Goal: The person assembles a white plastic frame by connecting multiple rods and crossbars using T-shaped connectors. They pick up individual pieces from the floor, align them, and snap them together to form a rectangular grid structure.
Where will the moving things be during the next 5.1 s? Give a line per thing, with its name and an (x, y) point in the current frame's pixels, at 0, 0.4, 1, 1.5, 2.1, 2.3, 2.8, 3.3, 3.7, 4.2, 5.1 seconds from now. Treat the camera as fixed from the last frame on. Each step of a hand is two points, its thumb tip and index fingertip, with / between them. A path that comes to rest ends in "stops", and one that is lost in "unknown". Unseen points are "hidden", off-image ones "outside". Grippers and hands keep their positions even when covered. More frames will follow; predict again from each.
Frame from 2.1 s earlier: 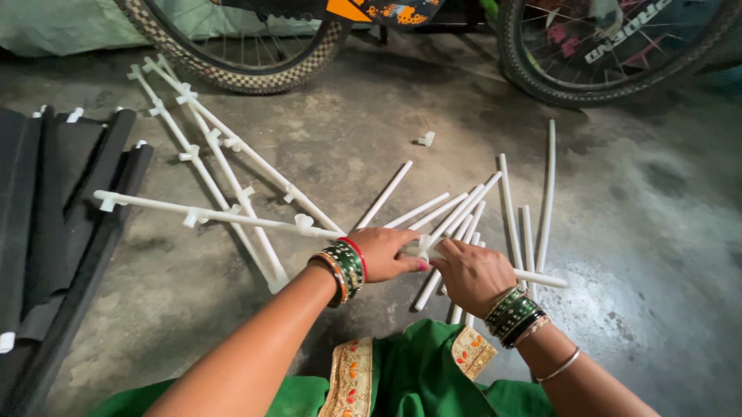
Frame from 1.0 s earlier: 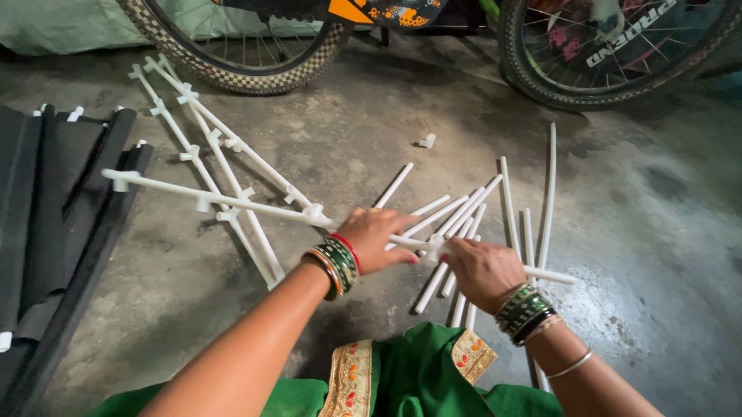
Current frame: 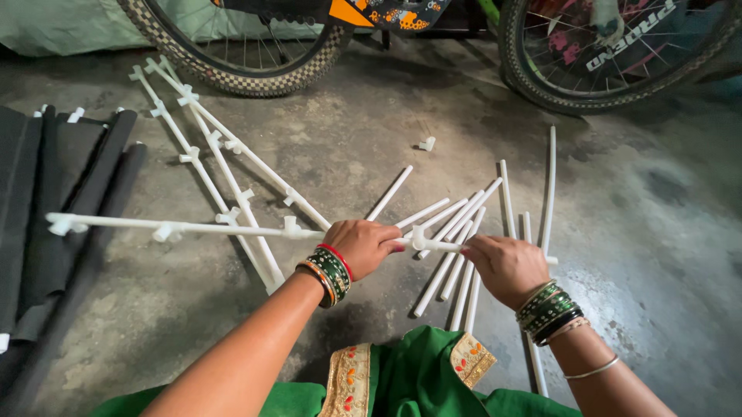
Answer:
long white rod assembly with connectors: (291, 232) (289, 233) (250, 215) (238, 201) (244, 195) (241, 197) (239, 195) (254, 218) (266, 256) (262, 268) (268, 265)
small white plastic connector: (428, 144) (428, 144) (428, 144) (428, 144) (428, 144) (428, 144) (472, 185) (524, 232) (565, 254) (548, 254) (548, 235)
left hand: (403, 242)/(392, 242) (402, 245)/(396, 239) (351, 219)/(360, 201) (333, 199)/(333, 190) (340, 192)/(338, 183) (340, 197)/(338, 189) (334, 194)/(333, 187) (367, 211)/(369, 204) (377, 246)/(400, 226) (373, 264)/(397, 239) (378, 265)/(400, 243)
right hand: (465, 250)/(470, 251) (461, 249)/(469, 256) (502, 205)/(507, 193) (427, 159)/(425, 145) (460, 190)/(456, 184) (444, 177)/(443, 154) (451, 195)/(445, 185) (531, 221)/(522, 217) (564, 253)/(553, 232) (551, 250)/(535, 236) (543, 234)/(532, 229)

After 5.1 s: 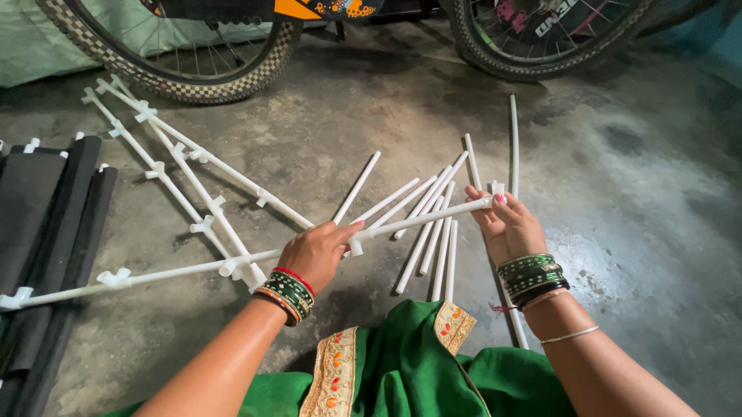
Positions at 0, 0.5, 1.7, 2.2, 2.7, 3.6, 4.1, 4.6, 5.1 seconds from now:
long white rod assembly with connectors: (232, 264) (224, 267) (219, 261) (220, 267) (204, 235) (185, 206) (191, 213) (191, 229) (175, 194)
small white plastic connector: (496, 195) (493, 194) (506, 219) (502, 210) (494, 235) (473, 248) (475, 242) (484, 214) (471, 246)
left hand: (344, 248)/(361, 224) (359, 238)/(358, 225) (377, 246)/(371, 233) (366, 241)/(363, 234) (370, 243)/(366, 228) (345, 234)/(343, 222) (350, 236)/(348, 222) (338, 222)/(338, 212) (337, 225)/(341, 213)
right hand: (499, 195)/(489, 192) (493, 194)/(495, 189) (504, 201)/(508, 227) (499, 200)/(498, 180) (492, 213)/(482, 226) (474, 227)/(477, 255) (483, 207)/(481, 227) (497, 195)/(482, 190) (481, 215)/(468, 241)

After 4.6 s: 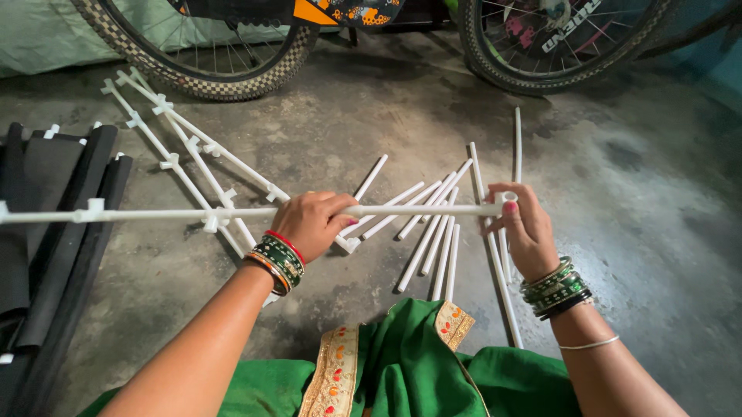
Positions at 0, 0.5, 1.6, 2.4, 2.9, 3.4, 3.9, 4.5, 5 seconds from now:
long white rod assembly with connectors: (216, 214) (200, 182) (204, 199) (292, 225) (325, 228) (337, 239) (326, 221) (326, 230) (328, 235)
small white plastic connector: (502, 205) (482, 242) (487, 222) (567, 225) (605, 260) (611, 248) (602, 207) (615, 224) (620, 226)
left hand: (353, 217)/(353, 208) (351, 219)/(357, 209) (352, 215)/(351, 204) (368, 228)/(368, 219) (343, 238)/(344, 223) (348, 267)/(353, 237) (338, 238)/(335, 215) (339, 235)/(334, 236) (339, 238)/(336, 248)
right hand: (508, 198)/(493, 193) (488, 220)/(475, 245) (492, 205)/(477, 222) (462, 227)/(458, 213) (443, 248)/(450, 234) (455, 237)/(462, 221) (630, 184)/(618, 180) (683, 224)/(630, 216) (674, 221)/(642, 200)

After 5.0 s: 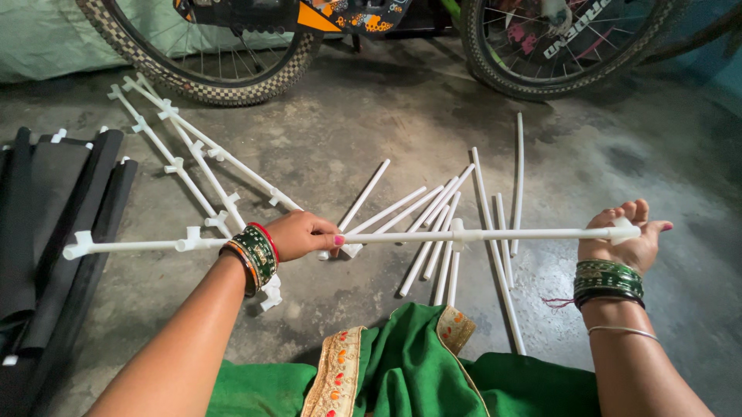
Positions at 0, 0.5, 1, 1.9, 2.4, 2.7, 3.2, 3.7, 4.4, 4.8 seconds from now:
long white rod assembly with connectors: (330, 240) (332, 236) (317, 236) (373, 262) (376, 246) (382, 244) (386, 246) (382, 243) (374, 231) (369, 227)
small white plastic connector: (623, 232) (618, 214) (600, 220) (675, 183) (703, 173) (670, 207) (658, 213) (660, 218) (663, 159) (668, 162)
left hand: (341, 243)/(338, 253) (345, 238)/(339, 245) (332, 237)/(325, 245) (383, 280)/(384, 264) (388, 262)/(390, 237) (394, 263)/(387, 236) (393, 260)/(388, 232) (389, 265)/(387, 223) (387, 247)/(379, 218) (378, 235)/(376, 224)
right hand: (677, 226)/(645, 206) (659, 215)/(626, 196) (620, 220)/(611, 214) (449, 225)/(434, 219) (440, 224)/(433, 229) (449, 226)/(440, 231) (449, 227)/(441, 233) (448, 228)/(438, 231) (516, 203)/(506, 181) (507, 207)/(502, 179)

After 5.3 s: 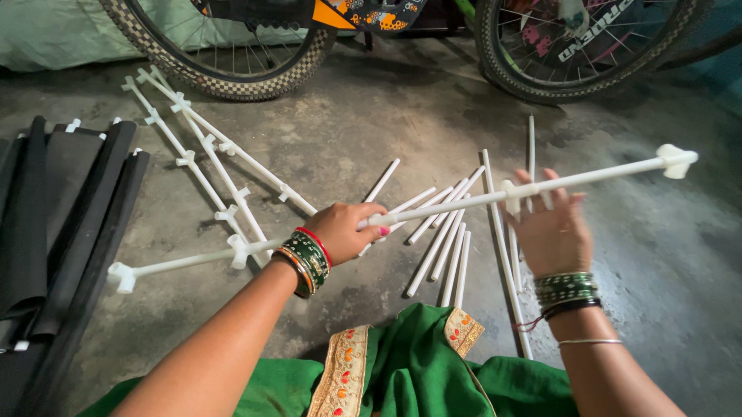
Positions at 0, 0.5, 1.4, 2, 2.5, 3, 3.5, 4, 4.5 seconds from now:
long white rod assembly with connectors: (378, 220) (370, 223) (364, 234) (361, 234) (376, 232) (390, 245) (400, 245) (486, 220) (504, 207)
small white plastic connector: (676, 161) (679, 160) (667, 200) (652, 211) (650, 162) (715, 222) (709, 192) hidden hidden
left hand: (386, 231)/(383, 219) (378, 233)/(376, 217) (370, 241)/(372, 241) (373, 243)/(373, 236) (383, 245)/(385, 220) (398, 265)/(400, 236) (409, 264)/(402, 235) (361, 241)/(363, 229) (381, 237)/(382, 229)
right hand: (583, 195)/(545, 174) (711, 191)/(685, 167) (687, 204)/(677, 190) (667, 218)/(658, 199) (423, 260)/(416, 230) (411, 244)/(401, 231) (418, 235)/(405, 226) (511, 204)/(486, 206) (515, 207)/(481, 201)

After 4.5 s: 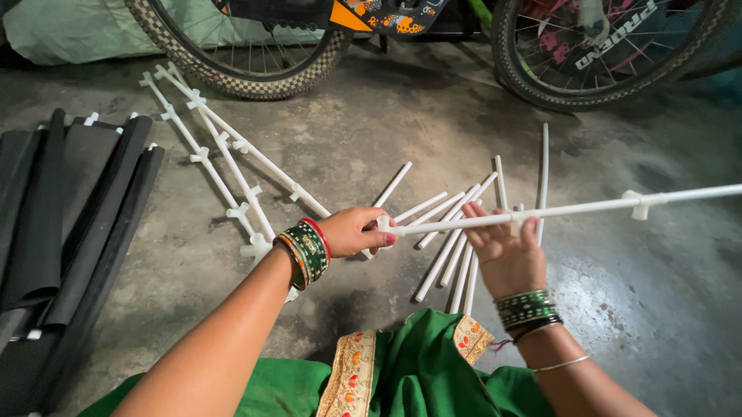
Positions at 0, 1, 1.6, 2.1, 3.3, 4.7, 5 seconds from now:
long white rod assembly with connectors: (518, 215) (534, 214) (529, 226) (534, 216) (529, 231) (590, 233) (579, 241)
left hand: (393, 240)/(393, 232) (413, 264)/(393, 242) (411, 249)/(404, 250) (413, 251)/(403, 260) (410, 256)/(398, 231) (374, 220)/(366, 198) (368, 221)/(360, 198)
right hand: (529, 216)/(494, 208) (484, 220)/(476, 219) (483, 225)/(475, 228) (484, 223)/(477, 225) (478, 227)/(470, 230) (549, 222)/(540, 222) (535, 226)/(530, 227)

